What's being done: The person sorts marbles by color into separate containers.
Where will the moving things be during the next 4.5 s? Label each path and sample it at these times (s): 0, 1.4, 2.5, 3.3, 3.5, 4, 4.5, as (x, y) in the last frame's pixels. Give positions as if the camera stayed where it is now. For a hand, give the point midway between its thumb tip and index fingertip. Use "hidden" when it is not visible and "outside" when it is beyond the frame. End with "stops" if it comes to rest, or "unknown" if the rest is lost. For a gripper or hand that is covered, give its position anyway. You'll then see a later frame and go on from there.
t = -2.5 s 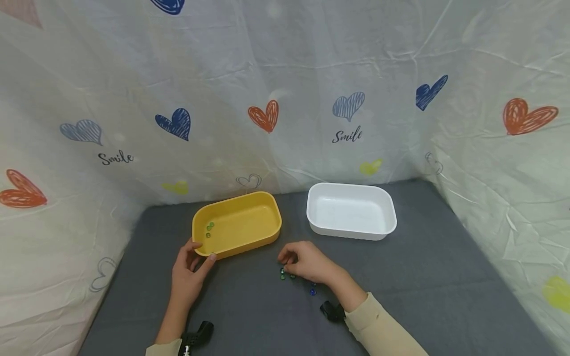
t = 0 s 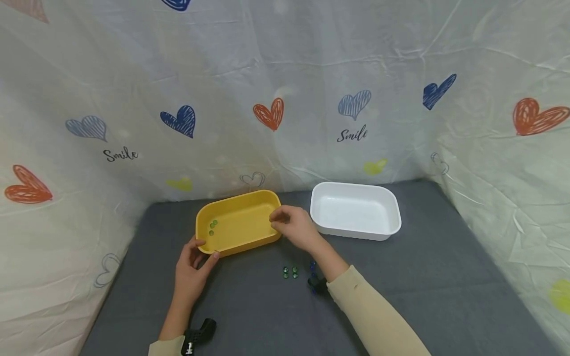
green glass marble: (272, 222) (219, 247) (219, 247) hidden hidden hidden hidden
right hand: (269, 222) (269, 223) (280, 238) (287, 262) (288, 264) stops

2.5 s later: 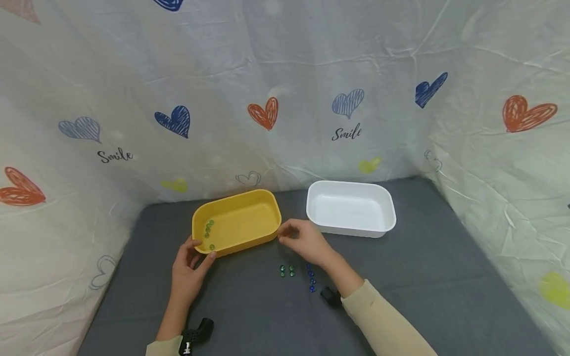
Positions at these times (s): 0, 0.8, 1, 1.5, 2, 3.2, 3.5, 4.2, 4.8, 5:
green glass marble: (291, 268) (291, 268) (291, 268) (291, 267) (290, 267) (282, 249) (278, 237) (268, 224) stops
right hand: (276, 237) (284, 260) (285, 263) (286, 265) (284, 265) (278, 248) (275, 238) (264, 224) stops

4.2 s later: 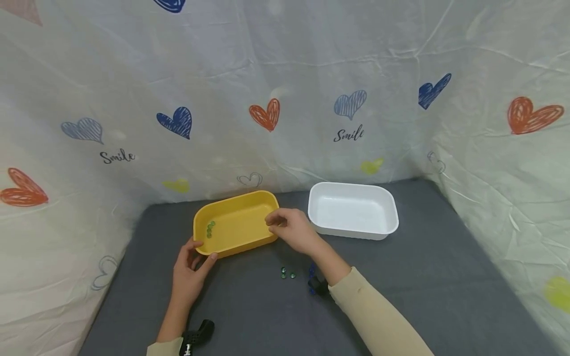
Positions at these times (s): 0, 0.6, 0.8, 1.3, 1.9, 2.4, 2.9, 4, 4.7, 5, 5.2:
green glass marble: (269, 225) (269, 224) (269, 225) (219, 246) (219, 246) (219, 246) hidden hidden hidden hidden hidden
right hand: (266, 225) (266, 223) (265, 223) (266, 224) (266, 224) (266, 225) (266, 226) (275, 255) (277, 266) stops

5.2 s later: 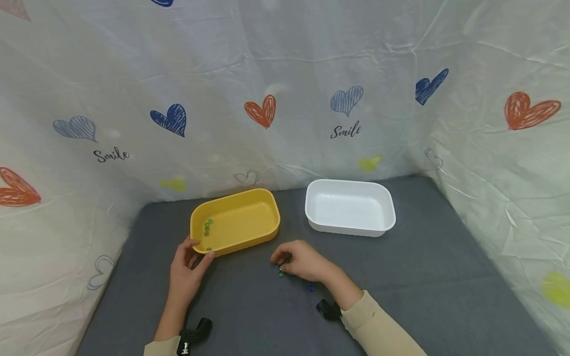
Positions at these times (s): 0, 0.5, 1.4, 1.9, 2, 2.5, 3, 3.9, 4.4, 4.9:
green glass marble: (280, 266) (279, 266) (277, 255) (274, 246) (273, 242) (269, 230) (266, 224) (215, 247) stops
right hand: (275, 266) (274, 265) (273, 255) (272, 246) (271, 243) (267, 229) (264, 224) stops

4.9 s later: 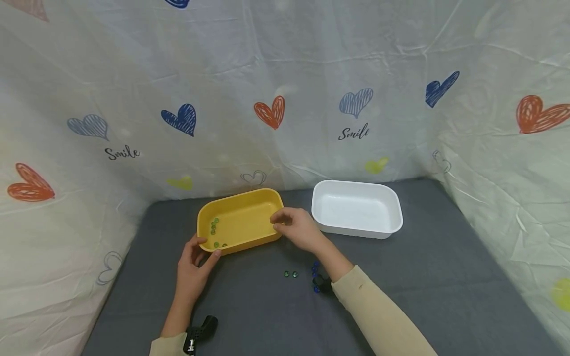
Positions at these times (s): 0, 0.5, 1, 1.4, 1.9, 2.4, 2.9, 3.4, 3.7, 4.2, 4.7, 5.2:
green glass marble: (295, 274) (295, 274) (295, 274) (295, 274) (295, 274) (295, 274) (295, 274) (294, 274) (294, 274) (293, 273) (293, 270) (294, 255)
right hand: (270, 224) (270, 223) (280, 229) (286, 240) (291, 253) (290, 267) (289, 270) (288, 273) (289, 274) (289, 273) (289, 269) (290, 255)

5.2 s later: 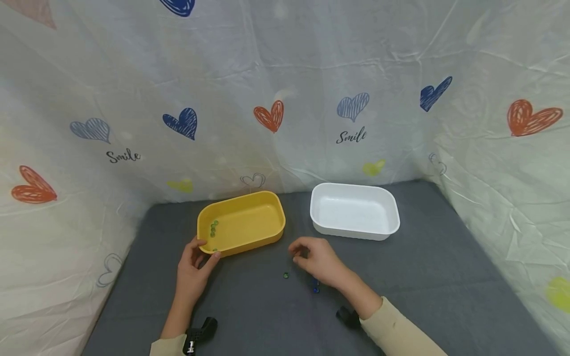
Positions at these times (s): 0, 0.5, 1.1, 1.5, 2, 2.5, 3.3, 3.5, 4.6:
green glass marble: (293, 256) (289, 235) (274, 222) (274, 220) (271, 219) hidden hidden hidden hidden
right hand: (290, 256) (285, 235) (272, 221) (271, 219) (268, 219) (268, 219) (272, 227) (273, 233) (280, 271)

